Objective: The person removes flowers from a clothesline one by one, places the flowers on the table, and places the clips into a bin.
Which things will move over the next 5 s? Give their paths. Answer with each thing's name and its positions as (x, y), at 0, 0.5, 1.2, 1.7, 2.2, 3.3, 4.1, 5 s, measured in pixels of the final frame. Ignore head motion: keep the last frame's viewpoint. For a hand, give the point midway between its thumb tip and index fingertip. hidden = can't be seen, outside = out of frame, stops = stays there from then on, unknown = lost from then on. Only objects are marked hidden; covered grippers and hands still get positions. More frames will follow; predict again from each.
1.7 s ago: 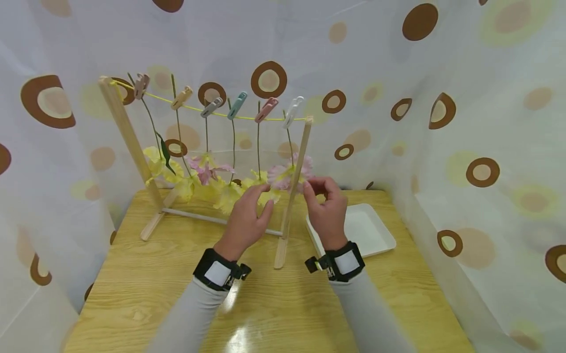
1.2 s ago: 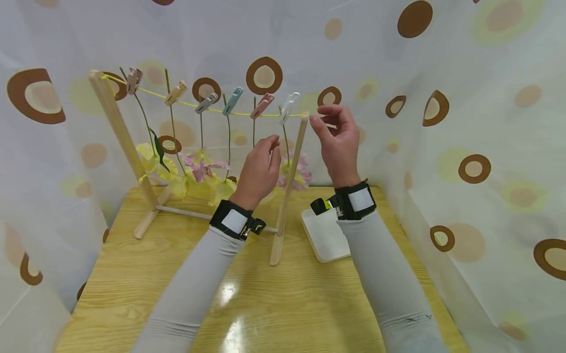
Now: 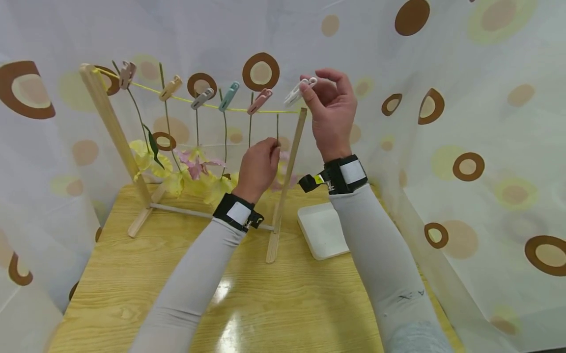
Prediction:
white clothespin: (300, 91) (326, 112) (320, 206) (324, 221) (318, 230) hidden (322, 238) (322, 238)
pink artificial flower: (283, 174) (268, 208) (209, 264) (199, 277) (201, 283) (204, 303) stops
left hand: (288, 150) (281, 182) (266, 250) (256, 270) (257, 277) (264, 245) (257, 153) (260, 137)
right hand: (314, 85) (341, 109) (323, 196) (321, 215) (318, 227) (315, 176) (290, 96) (269, 102)

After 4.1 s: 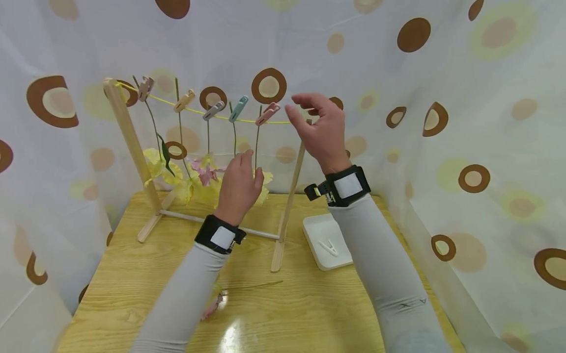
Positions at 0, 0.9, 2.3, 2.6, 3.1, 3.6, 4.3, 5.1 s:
pink clothespin: (267, 114) (267, 114) (332, 165) (331, 209) (334, 243) (333, 243) (335, 247) (335, 247)
yellow artificial flower: (263, 186) (256, 191) (198, 248) (188, 262) (179, 275) (178, 276) (174, 271) hidden
left hand: (264, 161) (267, 146) (264, 227) (257, 248) (250, 259) (249, 260) (255, 217) (242, 169)
right hand: (296, 107) (276, 113) (340, 159) (336, 201) (338, 233) (339, 240) (330, 190) (314, 109)

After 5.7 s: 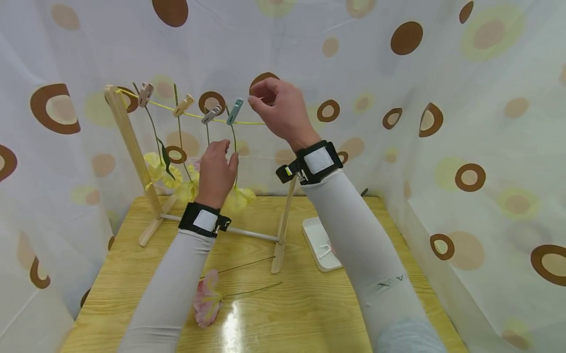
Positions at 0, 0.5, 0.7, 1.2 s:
teal clothespin: (234, 111) (235, 112) (234, 113) (256, 99)
yellow artificial flower: (239, 199) (237, 201) (237, 204) (232, 212)
left hand: (243, 149) (246, 151) (246, 153) (250, 161)
right hand: (258, 100) (244, 109) (242, 111) (267, 95)

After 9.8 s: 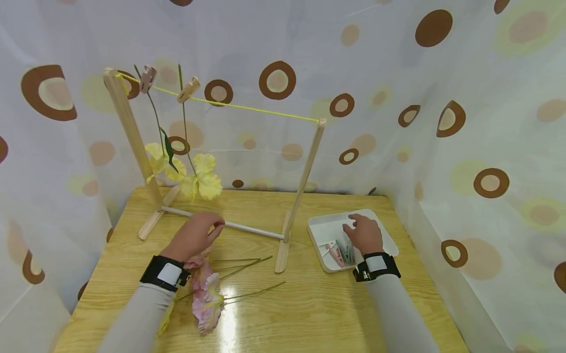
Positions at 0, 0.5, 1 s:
left hand: (233, 225) (220, 194) unknown
right hand: (350, 218) (348, 156) unknown

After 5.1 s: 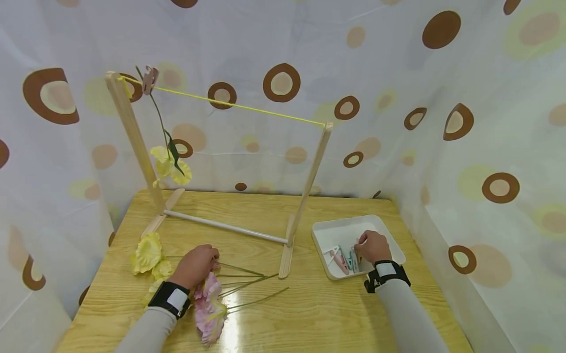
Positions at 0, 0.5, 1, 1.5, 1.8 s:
yellow artificial flower: (147, 253) (147, 253) (159, 257) stops
left hand: (228, 258) (226, 252) (206, 219) (189, 181) unknown
right hand: (362, 243) (362, 244) (357, 198) (356, 122) unknown

